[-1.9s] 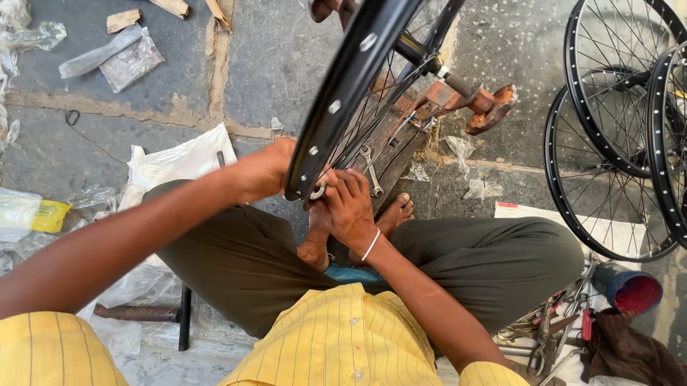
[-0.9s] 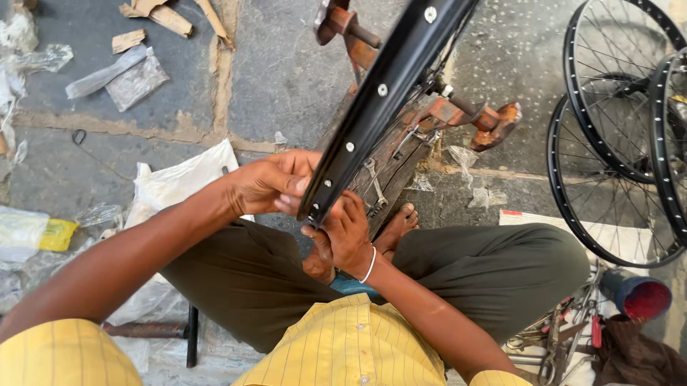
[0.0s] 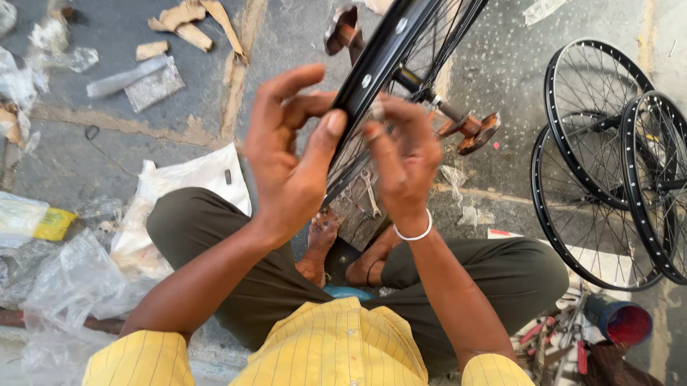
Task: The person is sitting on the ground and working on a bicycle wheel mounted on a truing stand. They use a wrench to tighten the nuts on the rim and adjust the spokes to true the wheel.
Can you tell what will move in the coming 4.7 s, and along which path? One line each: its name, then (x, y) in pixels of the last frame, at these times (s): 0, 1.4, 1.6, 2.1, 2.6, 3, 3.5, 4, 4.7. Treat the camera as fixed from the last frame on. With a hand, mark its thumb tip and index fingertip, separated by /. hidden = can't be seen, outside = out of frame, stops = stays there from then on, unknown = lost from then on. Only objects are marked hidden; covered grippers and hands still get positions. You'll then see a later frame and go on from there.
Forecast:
black spoked bicycle wheel: (397, 75) (369, 122) (370, 120) (369, 120) (369, 119) (369, 119) (365, 118) (368, 119) (361, 125)
small round silver spoke wrench: (378, 109) (366, 174) stops
left hand: (328, 125)/(311, 91) (333, 205)/(320, 187) (333, 205)/(322, 190) (334, 206)/(322, 191) (334, 208)/(321, 197) (335, 209)/(322, 194) (320, 197)/(309, 186) (337, 179)/(321, 163) (323, 206)/(314, 200)
right hand: (370, 122)/(374, 107) (363, 173)/(377, 199) stops

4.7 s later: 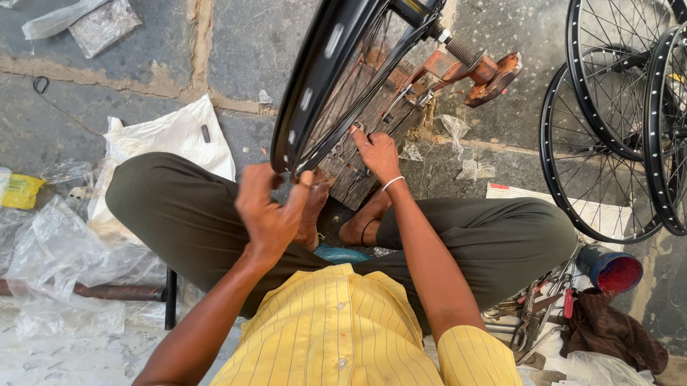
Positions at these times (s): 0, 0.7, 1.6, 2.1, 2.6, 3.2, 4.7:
black spoked bicycle wheel: (349, 70) (346, 73) (370, 17) outside (381, 32) (371, 68) (366, 66)
small round silver spoke wrench: (356, 128) (356, 126) hidden hidden hidden hidden (304, 180)
left hand: (306, 171)/(295, 165) (309, 166)/(291, 148) (303, 175)/(267, 118) (276, 96)/(302, 111) (293, 128)/(307, 141) (316, 176)/(305, 165) (281, 168)/(295, 169)
right hand: (353, 128)/(370, 155) (353, 127)/(373, 153) (317, 155)/(326, 128) (313, 163)/(309, 117) (307, 181)/(311, 167) (321, 182)/(320, 164) (309, 194)/(314, 179)

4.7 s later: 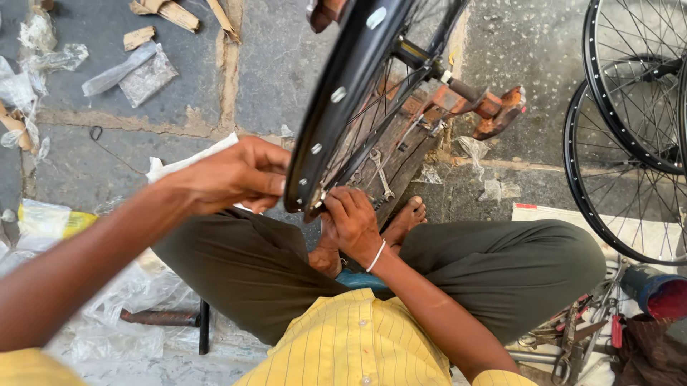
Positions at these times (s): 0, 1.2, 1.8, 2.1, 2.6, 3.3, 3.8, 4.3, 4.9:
black spoked bicycle wheel: (367, 91) (385, 60) (381, 44) (386, 49) (361, 82) (351, 96) (351, 99) (347, 96) (344, 102)
small round silver spoke wrench: (319, 199) hidden hidden (391, 75) (368, 148) stops
left hand: (292, 190)/(306, 190) (314, 136)/(315, 131) (305, 95)/(304, 81) (309, 114)/(287, 62) (254, 147)/(270, 150) (325, 195)/(315, 179) (329, 192)/(312, 173) (322, 190)/(312, 183) (313, 177)/(299, 167)
right hand: (324, 212)/(327, 198) (332, 183)/(338, 152) (327, 88)/(333, 67) (385, 114)/(402, 95) (370, 149)/(389, 166) (364, 142)/(387, 166) stops

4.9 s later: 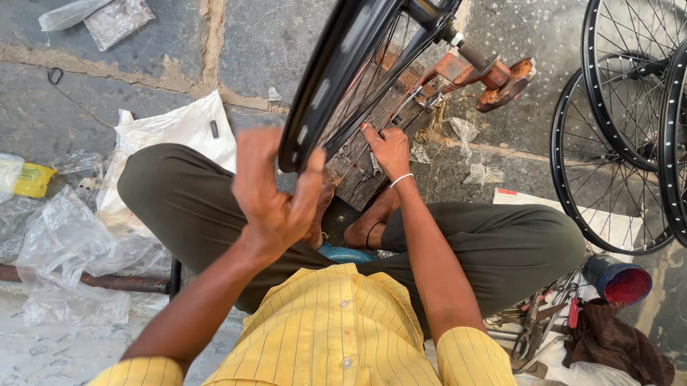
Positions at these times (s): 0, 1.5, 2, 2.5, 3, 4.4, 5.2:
black spoked bicycle wheel: (363, 70) (391, 4) outside outside outside (372, 83) (385, 83)
small round silver spoke wrench: (365, 127) hidden hidden hidden hidden hidden (317, 189)
left hand: (318, 151)/(305, 138) (321, 149)/(288, 75) (321, 146)/(299, 82) (320, 149)/(297, 80) (296, 120)/(303, 46) (336, 201)/(300, 168) (306, 164)/(356, 171)
right hand: (362, 125)/(380, 152) (328, 126)/(307, 55) (328, 115)/(302, 48) (332, 106)/(316, 61) (321, 110)/(339, 78) (337, 185)/(337, 166) (322, 201)/(321, 178)

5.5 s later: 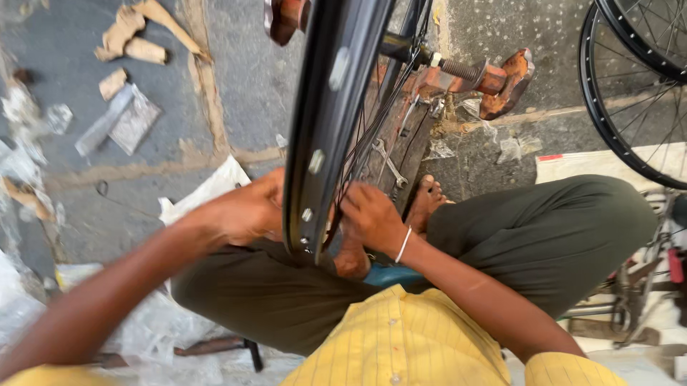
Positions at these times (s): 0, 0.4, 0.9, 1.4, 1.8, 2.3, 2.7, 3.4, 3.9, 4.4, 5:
black spoked bicycle wheel: (352, 107) (352, 89) (353, 95) (336, 92) (335, 97) (338, 102) (333, 99) (350, 103) (337, 102) (357, 95) (360, 74)
small round silver spoke wrench: hidden hidden hidden (322, 196) (318, 199) (315, 210) (315, 205) (322, 218) (314, 213) (323, 201) (384, 147)
left hand: (312, 229)/(325, 207) (323, 206)/(311, 200) (273, 148)/(270, 150) (329, 184)/(315, 186) (327, 201)/(304, 193) (313, 193)/(326, 198) (333, 214)/(292, 208) (319, 217)/(320, 204) (296, 205)/(302, 200) (312, 216)/(324, 198) (273, 153)/(271, 150)
right hand: (347, 213)/(343, 200) (341, 201)/(343, 179) (335, 211)/(340, 193) (333, 209)/(333, 192) (335, 209)/(335, 192) (333, 213)/(331, 195) (338, 208)/(337, 190) (334, 230)/(337, 216) (335, 214)/(336, 198) (329, 239)/(332, 225) (317, 157)/(307, 130)

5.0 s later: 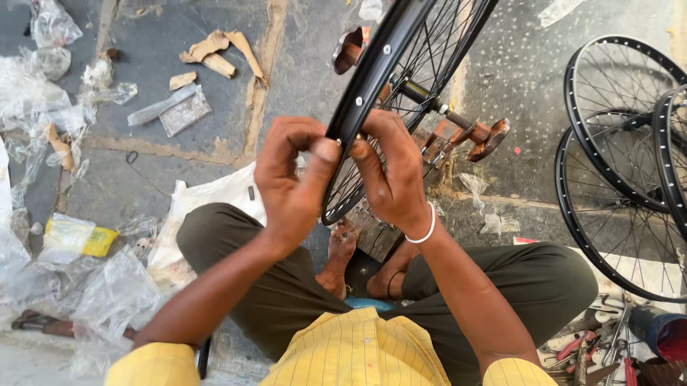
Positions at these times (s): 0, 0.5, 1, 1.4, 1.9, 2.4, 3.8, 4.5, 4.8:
black spoked bicycle wheel: (399, 91) (387, 114) (378, 136) (376, 135) (376, 132) (378, 107) (374, 127) (374, 130) (377, 121)
small round silver spoke wrench: (399, 164) (450, 136) (387, 174) (385, 175) (384, 175) hidden (383, 175) (385, 172) hidden
left hand: (324, 132)/(322, 131) (297, 158)/(315, 154) (309, 191)/(311, 192) (343, 218)/(337, 201) (343, 207)/(331, 203) (392, 113)/(367, 82) (341, 207)/(326, 190) (319, 212)/(308, 193) (335, 217)/(314, 183)
right hand: (354, 143)/(351, 124) (437, 151)/(441, 145) (384, 175)/(404, 198) (383, 175)/(405, 197) (383, 176)/(405, 199) (391, 182)/(403, 191) (382, 173)/(402, 196) (384, 176)/(401, 187) (346, 206)/(348, 188)

